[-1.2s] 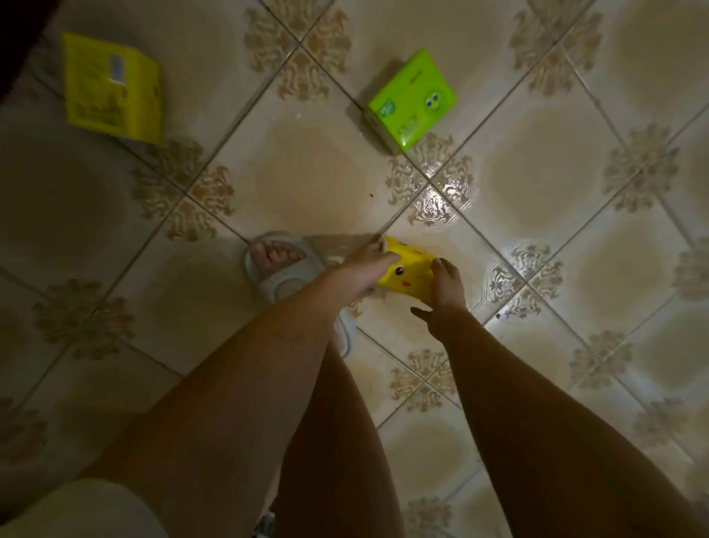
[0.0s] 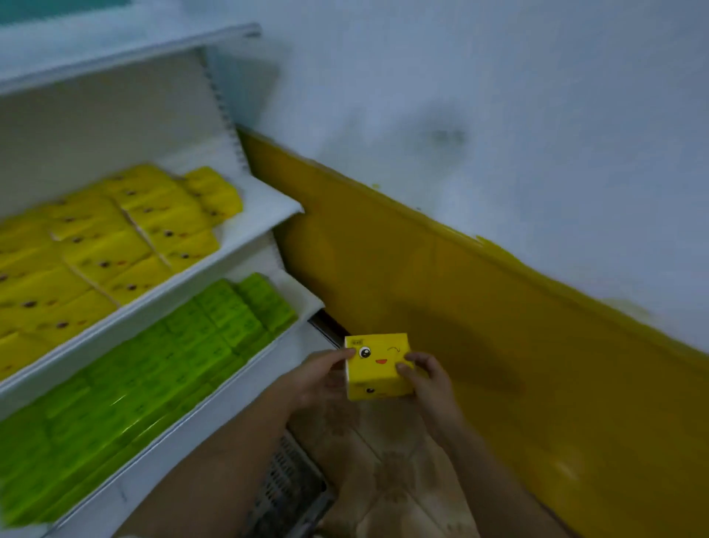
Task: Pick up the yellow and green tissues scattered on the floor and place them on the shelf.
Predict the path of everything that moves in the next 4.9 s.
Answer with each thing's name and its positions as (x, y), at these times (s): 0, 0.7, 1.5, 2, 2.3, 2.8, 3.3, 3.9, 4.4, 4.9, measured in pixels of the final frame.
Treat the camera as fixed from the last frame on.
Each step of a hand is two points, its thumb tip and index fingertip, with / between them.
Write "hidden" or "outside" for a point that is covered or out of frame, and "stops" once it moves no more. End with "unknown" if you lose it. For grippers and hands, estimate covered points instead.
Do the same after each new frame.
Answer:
yellow tissue pack: (378, 365) (238, 209) (221, 214) stops
yellow tissue pack: (496, 514) (496, 514) (496, 514) (496, 514) (496, 514) (496, 514) (481, 519) (400, 429) (295, 288) (212, 164)
left hand: (350, 349)/(351, 356) (225, 220)/(215, 215) (246, 225)/(234, 223) (351, 347)/(349, 349) unknown
right hand: (388, 362)/(396, 356) (250, 205)/(250, 196) (254, 209)/(253, 211) (390, 352)/(399, 348) (457, 428)/(465, 424) (506, 517)/(524, 521) (495, 508)/(493, 508) (429, 429)/(426, 416) (300, 278)/(302, 262) (214, 159)/(216, 146)

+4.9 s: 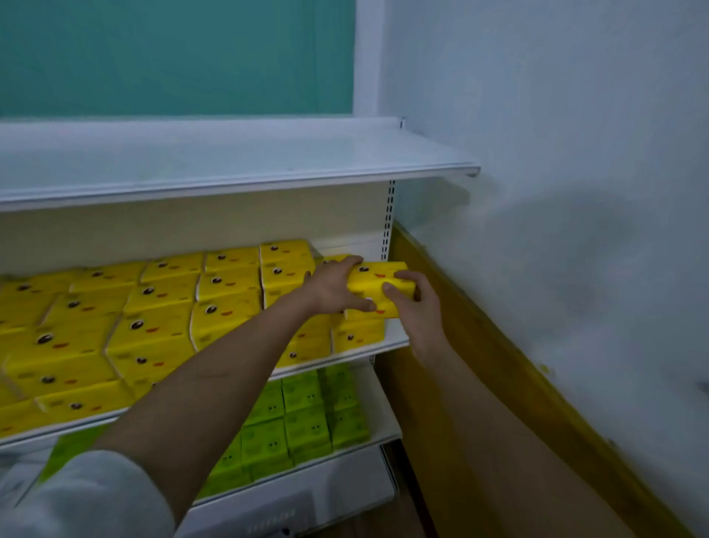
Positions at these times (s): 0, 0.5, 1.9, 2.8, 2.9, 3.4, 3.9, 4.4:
yellow tissue pack: (378, 288) (347, 257) (333, 245) stops
left hand: (378, 309)/(359, 258) (340, 272)/(327, 245) (394, 305)/(391, 280) unknown
right hand: (383, 286)/(392, 275) (360, 266)/(356, 254) (396, 312)/(409, 298) unknown

